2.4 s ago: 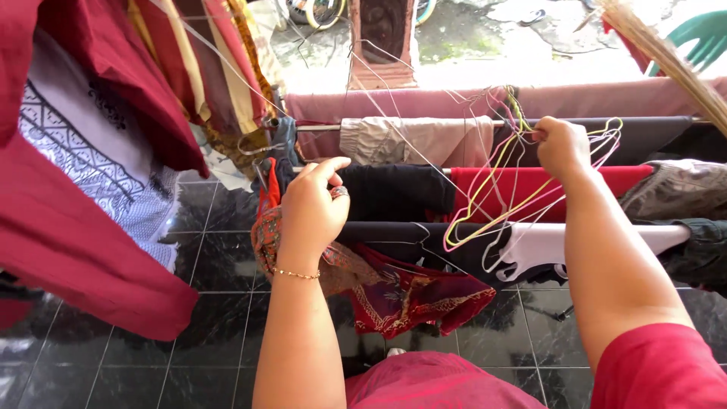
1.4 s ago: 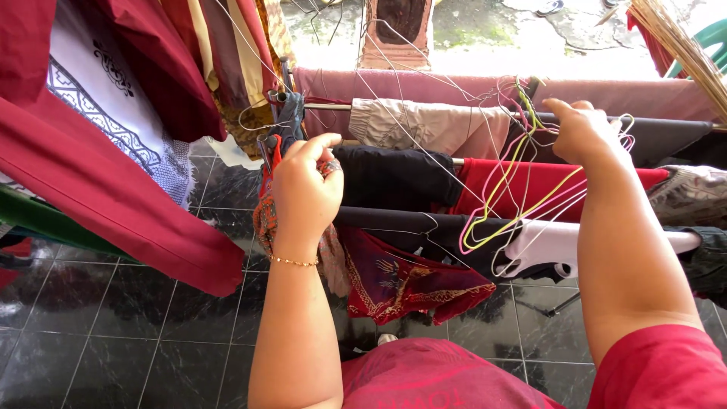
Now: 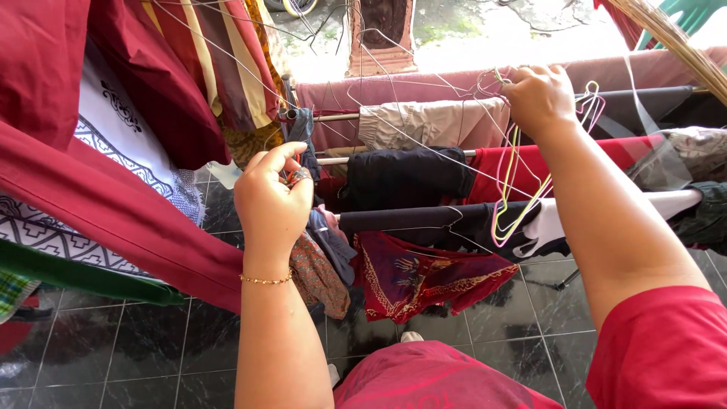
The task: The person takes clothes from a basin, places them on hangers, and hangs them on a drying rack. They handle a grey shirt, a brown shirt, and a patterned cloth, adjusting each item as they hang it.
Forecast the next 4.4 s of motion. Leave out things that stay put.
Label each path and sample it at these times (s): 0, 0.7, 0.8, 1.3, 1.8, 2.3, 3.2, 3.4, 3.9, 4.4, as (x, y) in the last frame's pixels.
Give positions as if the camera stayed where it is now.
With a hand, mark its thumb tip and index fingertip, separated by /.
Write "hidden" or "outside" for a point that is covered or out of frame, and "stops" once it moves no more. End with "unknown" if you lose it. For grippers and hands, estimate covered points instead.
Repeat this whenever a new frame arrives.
orange patterned cloth: (316, 270) (266, 272) (259, 295) outside outside outside outside outside outside outside
white wire hanger: (636, 114) (494, 134) (453, 139) outside outside outside outside outside outside outside
left hand: (296, 179)/(305, 148) (180, 227)/(175, 213) (168, 245)/(163, 240) (219, 383)/(81, 381) outside outside outside outside outside outside
right hand: (517, 98)/(503, 98) outside/(493, 4) (478, 12)/(500, 36) (337, 374)/(302, 358) outside outside outside outside outside outside

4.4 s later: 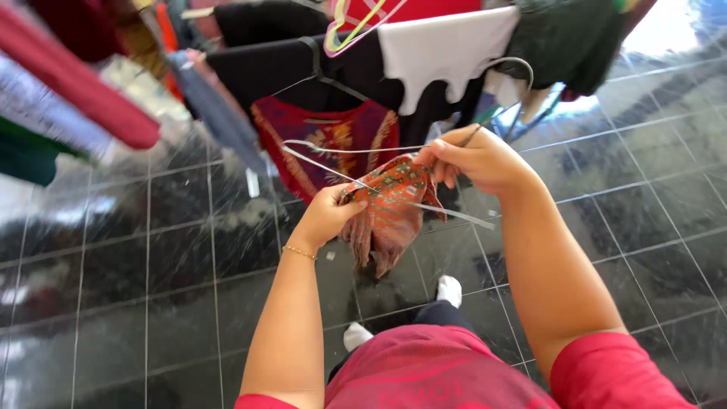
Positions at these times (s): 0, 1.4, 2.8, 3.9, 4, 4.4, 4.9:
orange patterned cloth: (389, 210) (491, 97) (527, 157) (480, 172) (484, 174) (488, 183) (495, 179)
white wire hanger: (392, 176) outside outside stops
left hand: (368, 207)/(371, 201) (488, 73)/(495, 76) (486, 139)/(491, 136) (491, 159)/(469, 141) (500, 171)/(476, 145) (486, 148)/(461, 139) (496, 148)/(473, 141)
right hand: (429, 143)/(420, 160) outside (534, 145)/(515, 129) (479, 158)/(470, 153) (482, 156)/(474, 148) (485, 177)/(481, 166) (496, 169)/(488, 154)

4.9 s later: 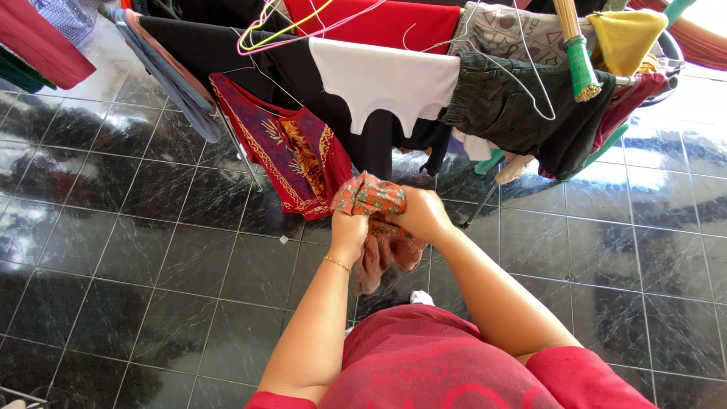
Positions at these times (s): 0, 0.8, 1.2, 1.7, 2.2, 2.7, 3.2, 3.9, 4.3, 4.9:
orange patterned cloth: (377, 225) (382, 216) (383, 232) (384, 232) (375, 218) (388, 232) (382, 231) (390, 238) (382, 237) (414, 194)
left hand: (377, 194)/(368, 178) (394, 201)/(378, 174) (383, 212)/(375, 199) (392, 228)/(383, 206) (377, 197)/(365, 184) (390, 215)/(379, 195) (377, 215)/(373, 203) (386, 223)/(384, 209) (378, 209)/(372, 200) (298, 214)/(300, 219)
right hand: (386, 215)/(391, 197) (387, 216)/(399, 207) (383, 221)/(390, 197) (398, 210)/(399, 202) (402, 229)/(397, 204) (390, 206)/(389, 191) (382, 234)/(384, 202) (399, 228)/(388, 217) (395, 216)/(400, 188) (609, 110)/(608, 111)

